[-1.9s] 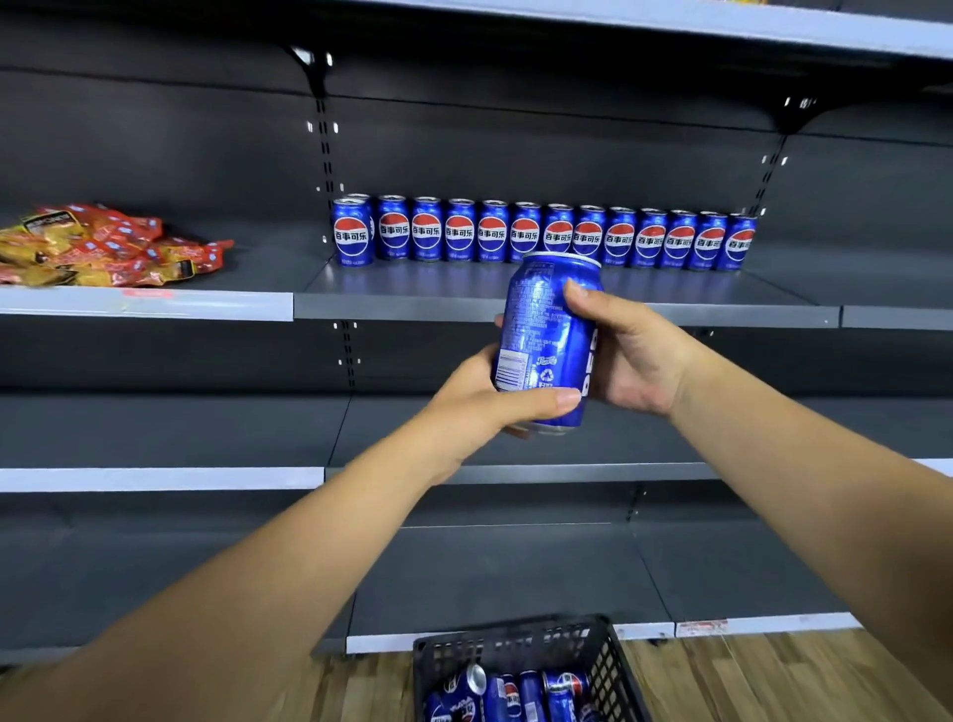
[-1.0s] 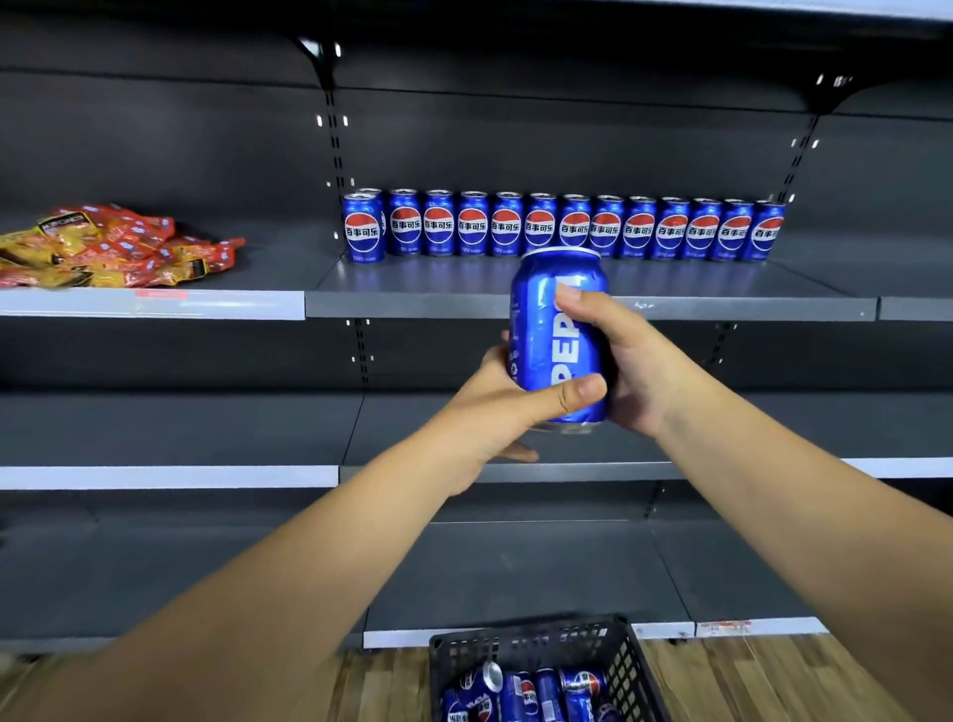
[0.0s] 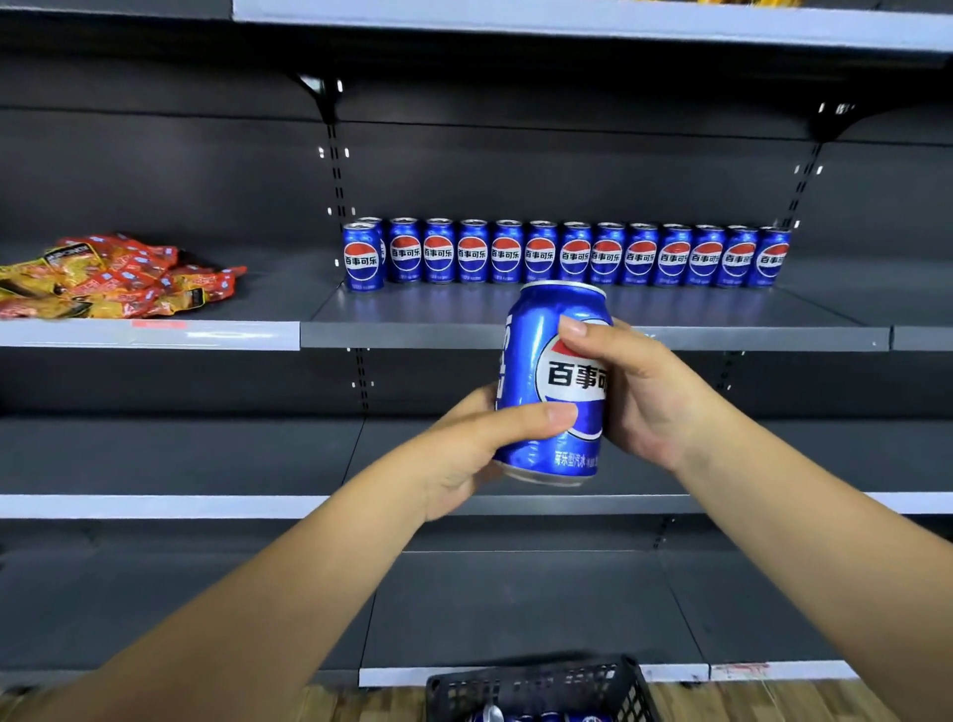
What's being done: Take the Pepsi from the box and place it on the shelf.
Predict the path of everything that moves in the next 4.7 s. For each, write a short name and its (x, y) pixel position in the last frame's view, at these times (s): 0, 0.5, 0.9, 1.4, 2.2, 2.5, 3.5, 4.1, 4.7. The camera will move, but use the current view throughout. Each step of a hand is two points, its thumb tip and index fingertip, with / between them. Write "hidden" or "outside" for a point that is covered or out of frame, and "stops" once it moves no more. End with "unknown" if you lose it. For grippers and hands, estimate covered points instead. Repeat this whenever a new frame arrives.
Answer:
blue Pepsi can: (554, 383) (562, 395) (555, 415) (543, 370) (435, 276) (422, 271) (413, 263) stops
left hand: (576, 443)/(585, 398) (593, 463)/(573, 413) (586, 479)/(569, 428) (514, 447)/(505, 393) (379, 291)/(380, 281) (369, 272)/(357, 255) (377, 281)/(364, 254) (372, 296)/(364, 268) (377, 283)/(363, 263)
right hand: (544, 351)/(511, 329) (533, 371)/(546, 338) (533, 456)/(532, 420) (518, 397)/(531, 366) (419, 292)/(437, 272) (406, 287)/(425, 270) (399, 294)/(428, 278) (407, 294)/(421, 275) (404, 288)/(427, 267)

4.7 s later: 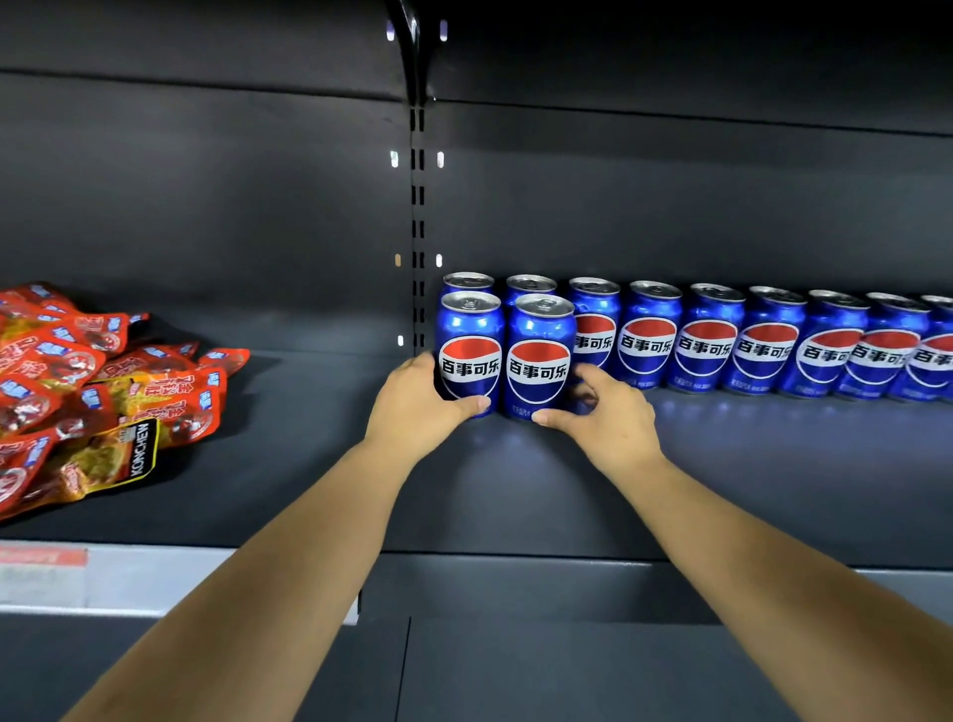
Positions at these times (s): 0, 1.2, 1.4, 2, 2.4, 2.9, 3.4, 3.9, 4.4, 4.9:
left hand: (484, 398)/(454, 355) (529, 552)/(470, 447) outside/(503, 591) outside outside outside outside outside outside outside
right hand: (532, 409)/(566, 364) (681, 584)/(709, 461) outside/(844, 612) outside outside outside outside outside outside outside

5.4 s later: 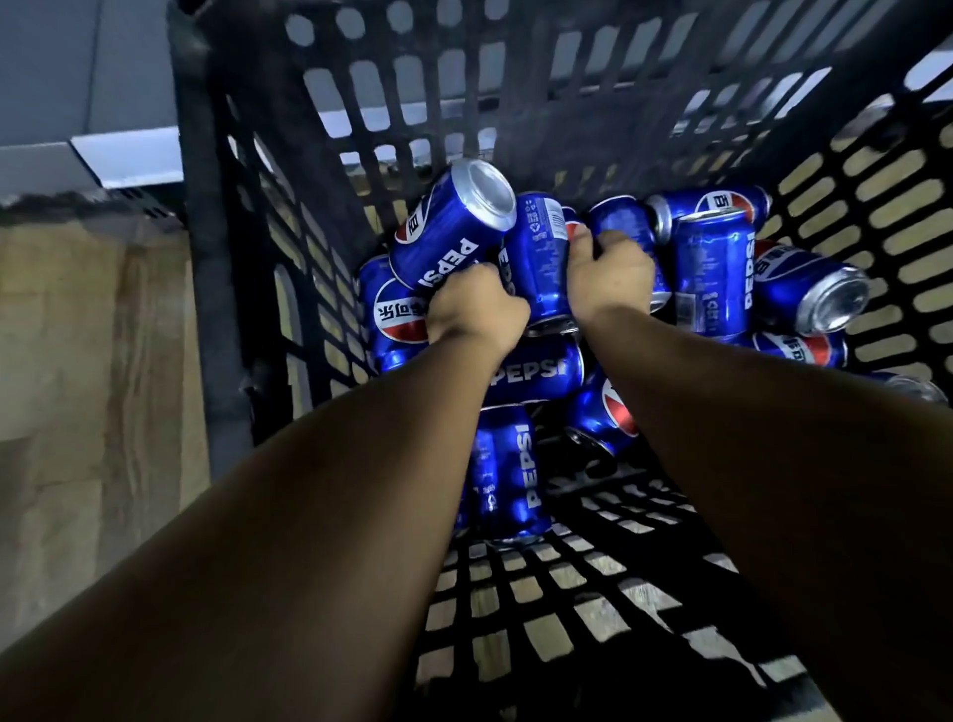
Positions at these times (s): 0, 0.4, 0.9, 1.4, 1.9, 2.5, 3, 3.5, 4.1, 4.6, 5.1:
blue Pepsi can: (539, 262) (544, 262) (563, 282) hidden hidden hidden hidden hidden hidden hidden hidden
left hand: (500, 295)/(498, 290) (495, 303)/(503, 302) (502, 260)/(499, 268) unknown
right hand: (583, 219)/(583, 254) (500, 268)/(557, 237) (519, 285)/(555, 276) unknown

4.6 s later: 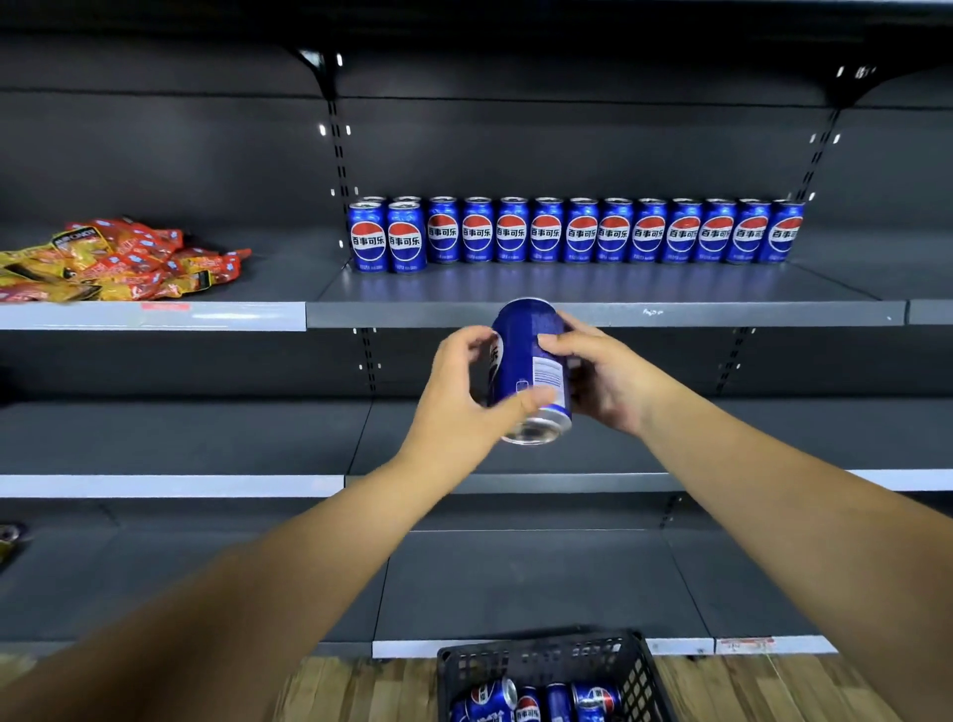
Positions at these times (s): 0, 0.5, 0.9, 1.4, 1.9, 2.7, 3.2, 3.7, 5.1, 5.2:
blue Pepsi can: (530, 369) (515, 355) (531, 380) (521, 395) (513, 388) (522, 375) (531, 372) (537, 373) (448, 255) (450, 254)
left hand: (558, 393)/(500, 331) (566, 402)/(516, 375) (572, 435)/(535, 385) (577, 445)/(526, 408) (569, 441)/(521, 389) (543, 423)/(547, 387) (581, 445)/(536, 386) (567, 451)/(560, 386) (369, 267)/(366, 247) (372, 263)/(357, 244)
right hand: (528, 353)/(514, 318) (519, 355)/(511, 283) (561, 374)/(520, 326) (501, 373)/(524, 335) (474, 351)/(490, 322) (513, 334)/(492, 331) (500, 342)/(527, 306) (529, 424)/(519, 386) (433, 279)/(451, 258) (434, 278)/(454, 256)

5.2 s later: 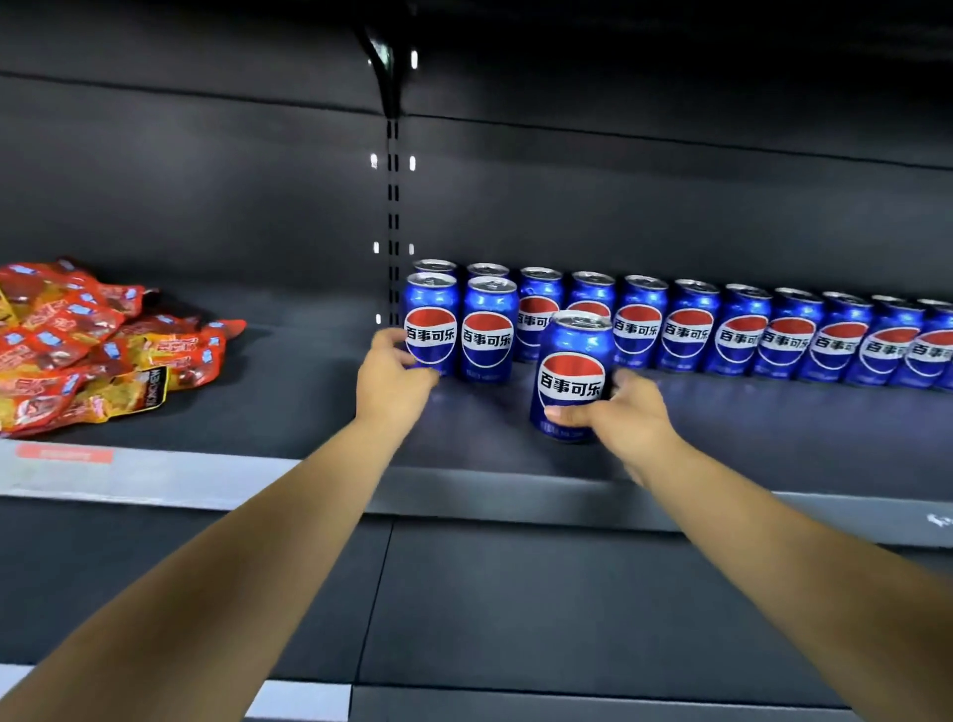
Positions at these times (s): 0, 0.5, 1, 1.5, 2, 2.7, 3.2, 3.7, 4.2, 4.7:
blue Pepsi can: (573, 375) (553, 338) (551, 335) (548, 335) (548, 335) (548, 335) hidden hidden hidden hidden
left hand: (436, 372)/(412, 336) (444, 375)/(410, 331) (444, 373)/(407, 328) (421, 363)/(400, 328) (554, 514)/(542, 464) outside outside outside outside outside
right hand: (544, 414)/(572, 374) (527, 376)/(570, 344) (528, 383)/(574, 349) (563, 368)/(591, 350) (677, 509)/(675, 464) outside outside outside outside outside

